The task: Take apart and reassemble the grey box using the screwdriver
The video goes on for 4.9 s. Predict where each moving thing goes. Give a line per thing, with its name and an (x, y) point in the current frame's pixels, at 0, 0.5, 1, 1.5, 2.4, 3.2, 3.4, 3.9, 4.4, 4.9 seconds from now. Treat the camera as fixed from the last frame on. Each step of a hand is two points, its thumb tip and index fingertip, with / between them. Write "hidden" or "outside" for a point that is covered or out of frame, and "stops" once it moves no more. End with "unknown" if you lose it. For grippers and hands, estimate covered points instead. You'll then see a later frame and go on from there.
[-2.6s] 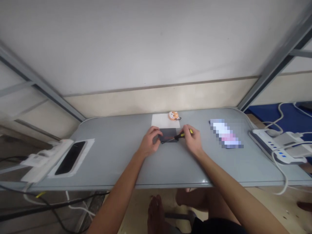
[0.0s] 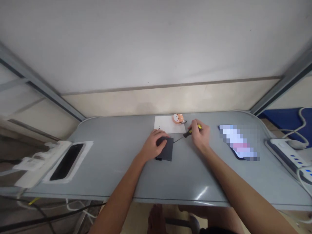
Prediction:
black and yellow screwdriver: (188, 133) (184, 143) (191, 136) (191, 129) (193, 128) (193, 140) (194, 140) (205, 133) (183, 142) (196, 135)
grey box body with circuit board: (165, 150) (165, 150) (165, 150) (164, 150) (163, 148) (171, 152) (175, 150) (176, 147) (171, 147) (172, 146)
grey box lid: (165, 148) (165, 149) (165, 149) (165, 149) (163, 147) (171, 150) (176, 148) (179, 146) (182, 147) (193, 147)
left hand: (166, 140)/(170, 139) (165, 143)/(170, 140) (171, 144)/(173, 140) (172, 141)/(171, 141) (163, 126)/(163, 127) (169, 162)/(171, 142) (174, 159)/(175, 143) (176, 157)/(179, 140) (175, 159)/(177, 137) (172, 154)/(174, 138)
right hand: (193, 121)/(190, 131) (185, 128)/(184, 139) (194, 123)/(192, 133) (199, 118)/(194, 126) (201, 117)/(196, 124) (190, 126)/(194, 137) (192, 125)/(195, 137) (209, 122)/(205, 133) (183, 132)/(186, 144) (199, 121)/(197, 132)

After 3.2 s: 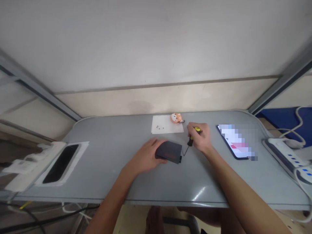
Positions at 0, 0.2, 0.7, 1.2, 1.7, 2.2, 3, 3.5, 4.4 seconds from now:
black and yellow screwdriver: (191, 140) (192, 140) (203, 133) (181, 143) (194, 135) (188, 137) (182, 129) (185, 129) (186, 128)
grey box body with circuit board: (169, 152) (173, 150) (174, 147) (169, 147) stops
grey box lid: (169, 151) (174, 149) (177, 146) (180, 148) (191, 147) stops
left hand: (167, 162)/(169, 142) (172, 160)/(173, 144) (174, 158)/(177, 141) (173, 160)/(175, 138) (169, 155)/(172, 138) (176, 154)/(178, 143) (174, 153)/(176, 144) (175, 153)/(175, 148) (174, 153)/(174, 149)
right hand: (188, 126)/(192, 138) (189, 126)/(193, 137) (207, 122)/(203, 134) (181, 133)/(183, 144) (197, 121)/(195, 132) (192, 124)/(190, 135) (185, 121)/(181, 122) (191, 116)/(189, 121) (195, 113)/(187, 120)

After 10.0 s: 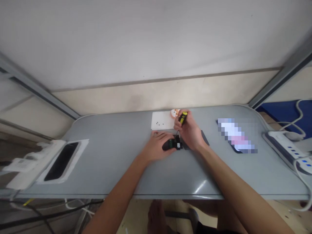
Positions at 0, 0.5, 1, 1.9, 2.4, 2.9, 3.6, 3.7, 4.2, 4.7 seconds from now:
black and yellow screwdriver: (181, 121) (182, 121) (183, 121) (190, 117) (193, 119) (190, 119) (176, 126) (175, 127) stops
left hand: (175, 149)/(175, 139) (175, 149)/(175, 139) (175, 149)/(175, 139) (168, 137)/(168, 139) (172, 122)/(171, 123) (169, 126)/(170, 125) (160, 135)/(163, 137) stops
right hand: (190, 110)/(182, 116) (190, 109)/(182, 116) (190, 108)/(183, 116) (204, 104)/(197, 111) (204, 105)/(201, 111) (200, 106)/(196, 113) (185, 115)/(181, 119) (185, 115)/(180, 120) (182, 117)/(178, 121) (181, 118)/(176, 122)

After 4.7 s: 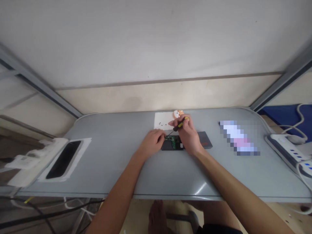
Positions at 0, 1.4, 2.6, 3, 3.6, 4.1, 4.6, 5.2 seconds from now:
black and yellow screwdriver: (178, 127) (173, 120) (173, 124) (173, 121) (175, 121) (174, 122) stops
right hand: (185, 118)/(180, 122) (181, 106)/(174, 113) (179, 108)/(177, 114) (182, 105)/(175, 112) (183, 106)/(179, 112) (179, 108)/(177, 113) (179, 109)/(178, 113) (179, 110)/(172, 114)

